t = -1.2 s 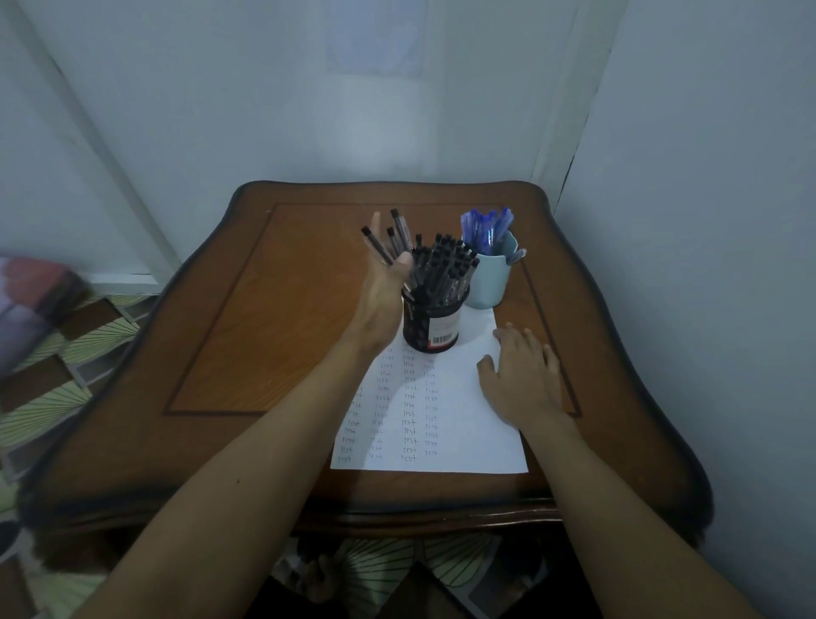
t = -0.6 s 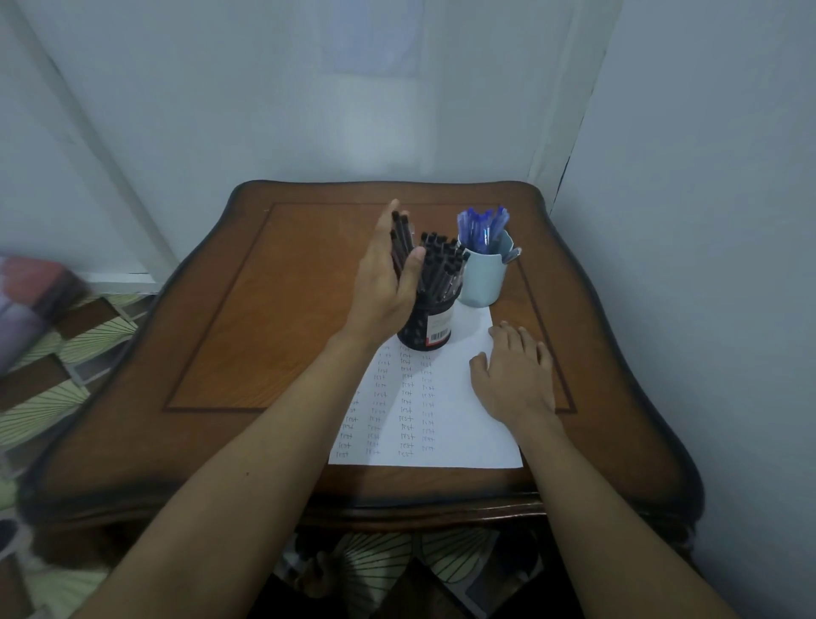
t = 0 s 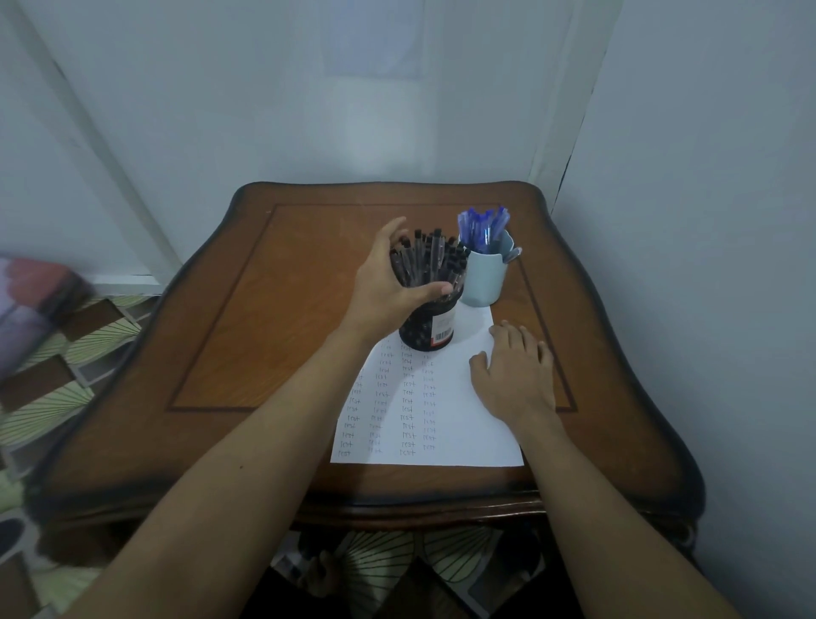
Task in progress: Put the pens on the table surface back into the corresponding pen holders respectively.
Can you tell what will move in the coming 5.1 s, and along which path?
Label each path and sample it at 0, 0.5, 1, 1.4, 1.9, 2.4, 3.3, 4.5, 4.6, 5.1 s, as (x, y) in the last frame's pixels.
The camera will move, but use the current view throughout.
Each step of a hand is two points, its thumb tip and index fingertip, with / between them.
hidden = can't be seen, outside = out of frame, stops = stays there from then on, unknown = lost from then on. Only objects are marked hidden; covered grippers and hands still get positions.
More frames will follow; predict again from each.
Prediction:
black pen holder with black pens: (428, 315) (425, 315) (429, 318) (431, 319) (421, 314) (425, 317) (420, 308) (389, 272) (382, 263) (380, 258)
light blue mug with blue pens: (485, 272) (485, 272) (485, 272) (485, 272) (485, 272) (485, 272) (483, 270) (475, 262) (472, 260) (457, 258)
left hand: (453, 287)/(402, 219) (453, 286)/(423, 228) (437, 262)/(436, 237) (442, 276)/(441, 247) (472, 286)/(428, 237) (450, 263)/(449, 255) (436, 321)/(367, 246) (413, 285)/(363, 249) (405, 274)/(356, 242) (400, 269)/(355, 241)
right hand: (481, 352)/(494, 327) (479, 351)/(493, 326) (481, 351)/(494, 326) (480, 351)/(494, 326) (481, 352)/(493, 328) (479, 350)/(492, 327) (477, 307)/(499, 264) (467, 274)/(479, 249) (465, 270)/(476, 247) (451, 268)/(462, 243)

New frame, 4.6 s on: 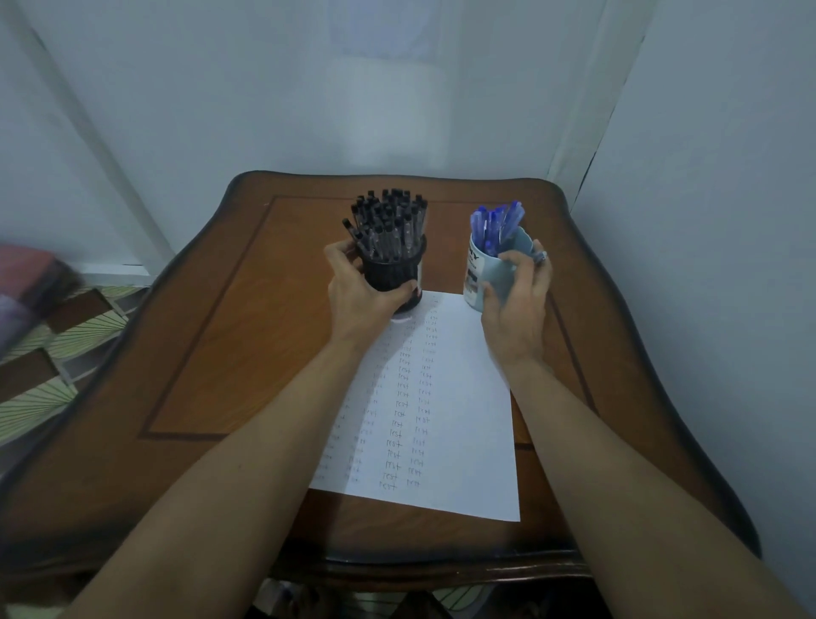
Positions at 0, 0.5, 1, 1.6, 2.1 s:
light blue mug with blue pens: (495, 272) (478, 269) stops
left hand: (417, 284)/(362, 246) (410, 277)/(360, 243) (388, 327)/(377, 301) (421, 375)/(398, 331) (419, 371)/(399, 335)
right hand: (484, 281)/(498, 255) (468, 278)/(482, 251) (471, 337)/(485, 311) (470, 356)/(479, 324) (470, 356)/(480, 324)

